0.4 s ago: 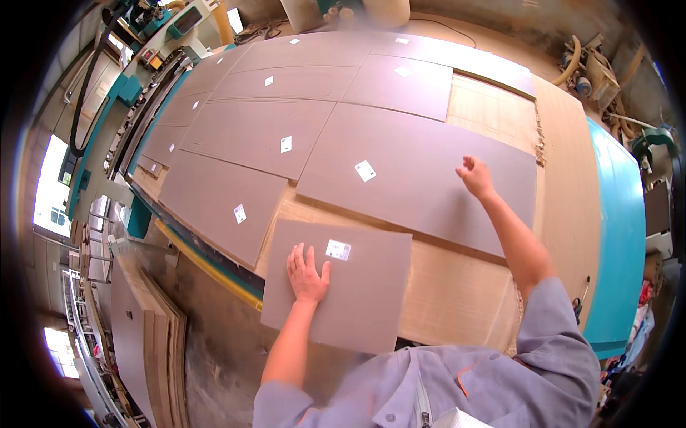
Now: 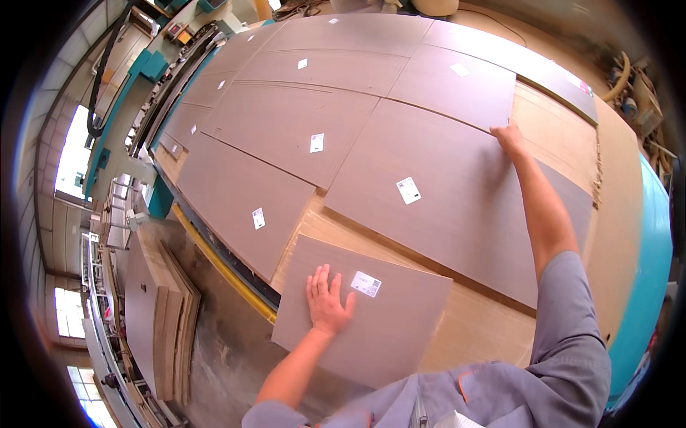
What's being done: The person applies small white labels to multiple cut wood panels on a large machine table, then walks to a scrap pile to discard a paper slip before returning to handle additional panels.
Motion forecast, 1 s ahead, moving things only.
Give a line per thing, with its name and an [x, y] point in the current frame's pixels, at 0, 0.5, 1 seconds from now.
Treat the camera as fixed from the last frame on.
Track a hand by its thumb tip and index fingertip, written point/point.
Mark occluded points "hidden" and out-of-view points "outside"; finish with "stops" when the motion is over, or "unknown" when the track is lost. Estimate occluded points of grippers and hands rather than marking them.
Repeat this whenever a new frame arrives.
small gray-brown wood panel with white label: [456, 86] [453, 74] [486, 48]
right hand: [497, 127]/[507, 123] [507, 86]/[508, 94] [551, 69]/[544, 66]

